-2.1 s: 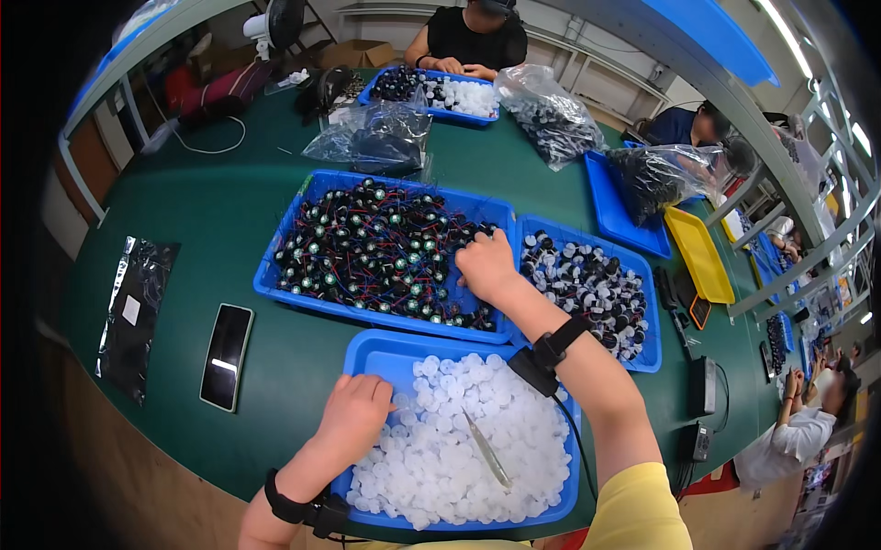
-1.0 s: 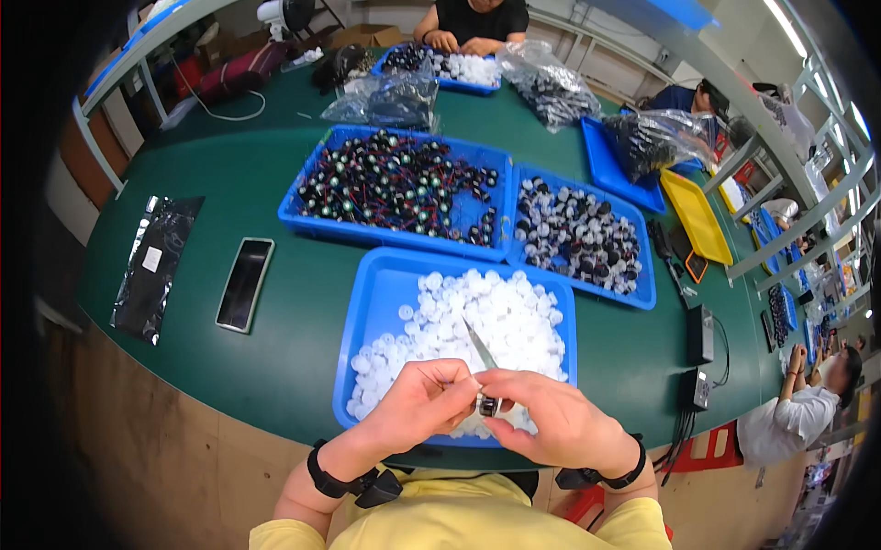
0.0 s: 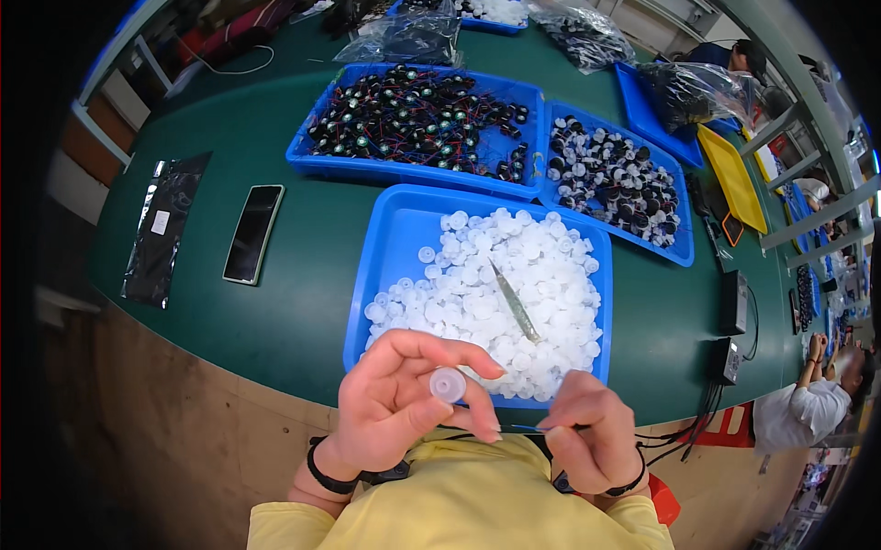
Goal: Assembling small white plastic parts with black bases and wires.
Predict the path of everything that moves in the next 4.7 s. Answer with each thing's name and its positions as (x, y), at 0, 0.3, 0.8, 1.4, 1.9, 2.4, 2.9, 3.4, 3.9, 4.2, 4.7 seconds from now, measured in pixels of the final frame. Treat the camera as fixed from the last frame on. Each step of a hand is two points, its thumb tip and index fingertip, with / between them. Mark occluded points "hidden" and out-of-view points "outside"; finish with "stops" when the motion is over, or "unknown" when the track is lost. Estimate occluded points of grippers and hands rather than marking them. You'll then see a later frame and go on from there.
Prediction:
white plastic cap: (447, 385) (449, 392) (449, 372) (453, 387) (461, 391) (462, 392) (469, 394) (459, 386) (467, 385) (467, 383) (488, 370)
black base with wires: hidden hidden (533, 426) hidden hidden hidden hidden hidden hidden (524, 406) (481, 349)
left hand: (442, 398)/(464, 363) (431, 400)/(468, 374) (426, 375)/(448, 341) (433, 402)/(458, 364) (446, 400)/(470, 363) (451, 401)/(466, 366) (455, 411)/(471, 370) (439, 398)/(461, 362) (448, 399)/(468, 366) (453, 403)/(467, 367) (477, 380)/(480, 358)
right hand: (539, 431)/(549, 422) (533, 427)/(537, 422) (505, 403)/(512, 395) (512, 412)/(514, 401) (513, 411)/(511, 396) (505, 410)/(506, 395) (493, 400)/(497, 378) (496, 399)/(500, 376) (495, 394)/(501, 373) (499, 392)/(499, 378) (489, 374)/(493, 354)

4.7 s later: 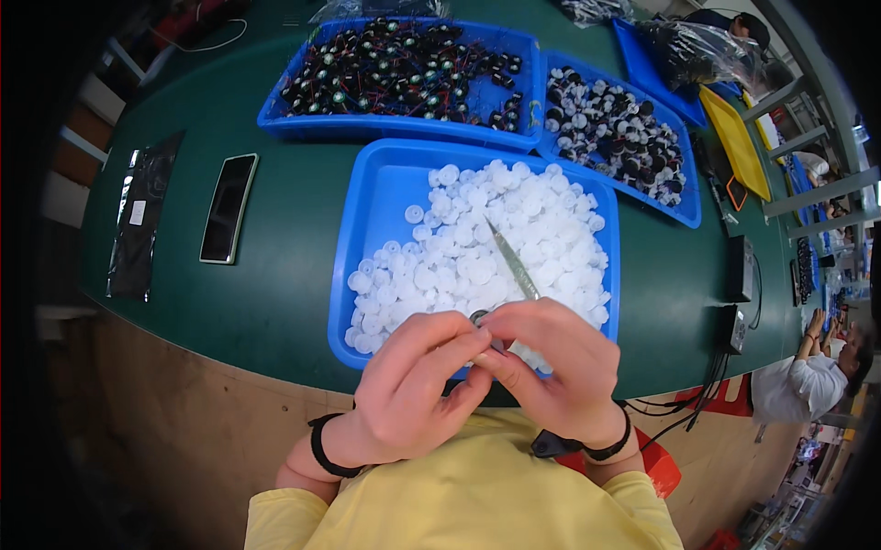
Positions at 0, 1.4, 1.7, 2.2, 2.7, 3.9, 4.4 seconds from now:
white plastic cap: (490, 346) (507, 402) (518, 400) (529, 395) hidden (528, 374) (502, 400)
black base with wires: (480, 322) (493, 395) (504, 396) (514, 396) (484, 405) (525, 361) (502, 392)
left hand: (476, 356)/(480, 334) (485, 415)/(500, 366) (499, 417)/(512, 376) (511, 417)/(526, 368) (492, 432)/(507, 348) (494, 390)/(488, 321) (475, 391)/(489, 328)
right hand: (491, 350)/(495, 327) (507, 404)/(520, 387) (522, 400)/(535, 388) (528, 386)/(541, 384) (489, 408)/(475, 383) (507, 363)/(502, 338) (477, 409)/(479, 364)

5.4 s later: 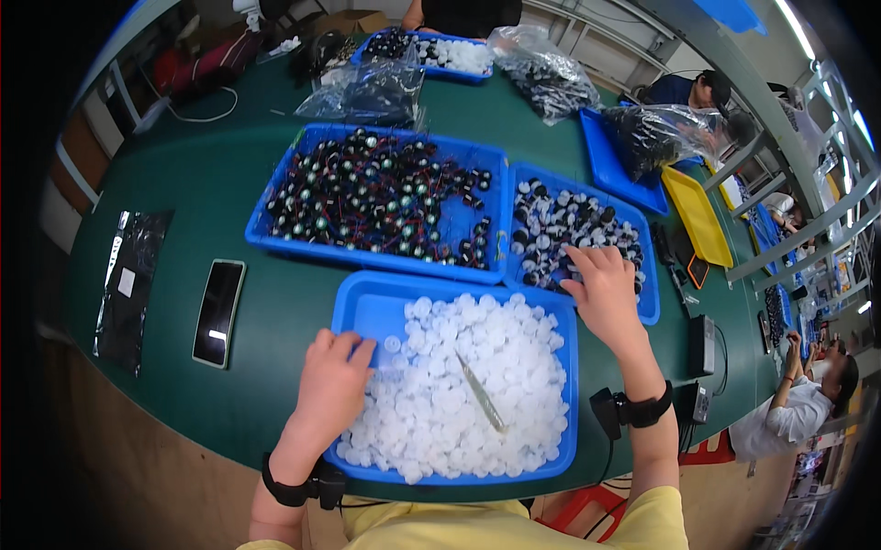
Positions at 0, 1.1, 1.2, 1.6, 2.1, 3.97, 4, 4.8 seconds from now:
white plastic cap: hidden (368, 333) (366, 332) (375, 336) (389, 342) (424, 495) (424, 496) (431, 509)
black base with wires: hidden (481, 244) (487, 291) (519, 364) (550, 415) (532, 519) (532, 519) hidden
left hand: (366, 372)/(369, 347) (372, 330)/(378, 311) (387, 341)/(388, 315) (364, 332)/(376, 317) (383, 333)/(386, 327) (404, 492)/(442, 480) (397, 489)/(440, 482) (410, 487)/(448, 493)
right hand: (567, 281)/(571, 259) (472, 250)/(475, 240) (474, 308)/(476, 288) (491, 388)/(509, 357) (515, 433)/(542, 401) (490, 507)/(492, 501) (487, 509)/(488, 503) (492, 513)/(466, 523)

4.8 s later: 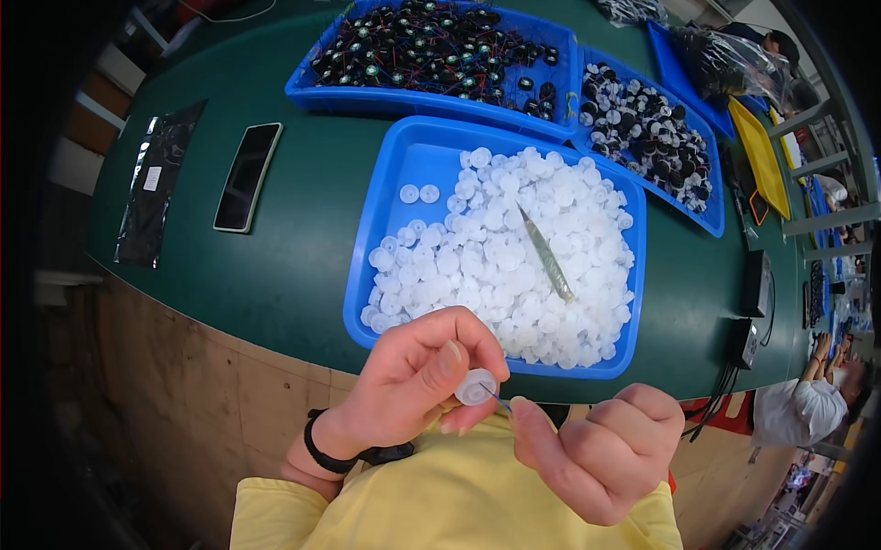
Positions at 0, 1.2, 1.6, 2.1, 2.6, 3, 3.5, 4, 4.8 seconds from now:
white plastic cap: (476, 388) (475, 379) (479, 382) (486, 358) (495, 363) (488, 365) (487, 360) (478, 354) (500, 359)
black base with wires: hidden hidden hidden hidden hidden hidden hidden (535, 380) (541, 356)
left hand: (454, 347)/(499, 369) (466, 332)/(493, 372) (473, 342)/(493, 378) (482, 366)/(502, 339) (483, 378)/(503, 347) (469, 378)/(499, 348) (460, 369)/(495, 342) (459, 373)/(479, 335) (492, 383)/(494, 334)
right hand: (550, 408)/(521, 415) (536, 397)/(532, 410) (537, 396)/(517, 394) (515, 371)/(533, 350) (518, 365)/(521, 353) (531, 368)/(534, 364) (527, 379)/(537, 357) (523, 379)/(530, 350) (526, 365)/(531, 334)

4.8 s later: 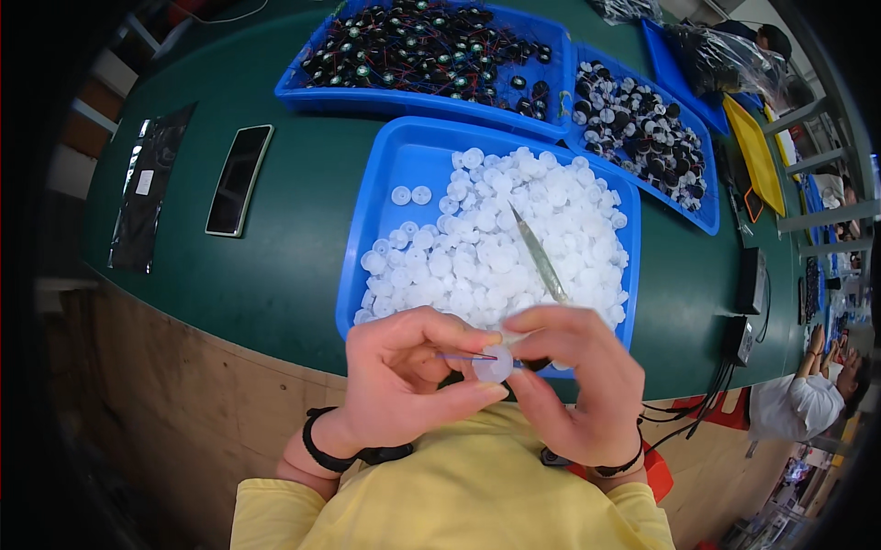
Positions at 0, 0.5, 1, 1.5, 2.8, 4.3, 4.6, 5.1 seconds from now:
white plastic cap: (493, 363) (512, 356) (520, 383) (538, 369) (513, 374) (522, 390) (534, 392) (568, 381)
black base with wires: (534, 360) (507, 329) (498, 366) (520, 370) (500, 364) (520, 378) (528, 377) (566, 367)
left hand: (486, 387)/(487, 338) (500, 368)/(505, 343) (487, 371)/(516, 341) (510, 394)/(512, 351) (495, 391)/(508, 340) (494, 386)/(465, 338) (500, 392)/(472, 359) (523, 408)/(507, 353)
right hand: (520, 369)/(525, 338) (540, 353)/(546, 344) (524, 373)/(537, 362) (541, 355)/(559, 343) (530, 365)/(539, 367) (504, 384)/(503, 352) (514, 402)/(509, 353) (551, 380)/(536, 345)

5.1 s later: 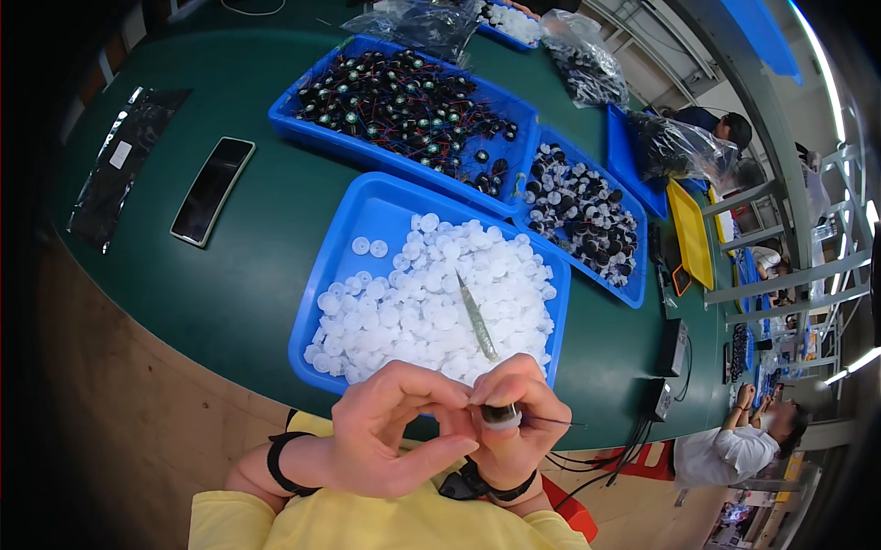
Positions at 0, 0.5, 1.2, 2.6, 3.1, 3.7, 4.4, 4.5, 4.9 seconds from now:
white plastic cap: (501, 421) (478, 442) (469, 447) (467, 451) hidden hidden hidden hidden hidden
black base with wires: (500, 410) (476, 427) (468, 439) (466, 442) (589, 274) hidden hidden hidden hidden
black base with wires: hidden hidden hidden hidden hidden hidden (490, 292) (489, 320) (483, 427)
left hand: (462, 442)/(453, 396) (446, 439)/(439, 374) (445, 447)/(452, 373) (447, 439)/(470, 376) (369, 291)/(374, 266) (354, 267)/(372, 259) (438, 330)/(431, 351) (455, 348)/(437, 380) (463, 420)/(452, 429)
right hand: (488, 419)/(474, 391) (453, 457)/(461, 407) (454, 435)/(453, 422) (444, 452)/(459, 414) (571, 291)/(587, 273) (477, 173)/(485, 162) (503, 308)/(503, 276) (492, 377)/(490, 338) (461, 438)/(472, 405)

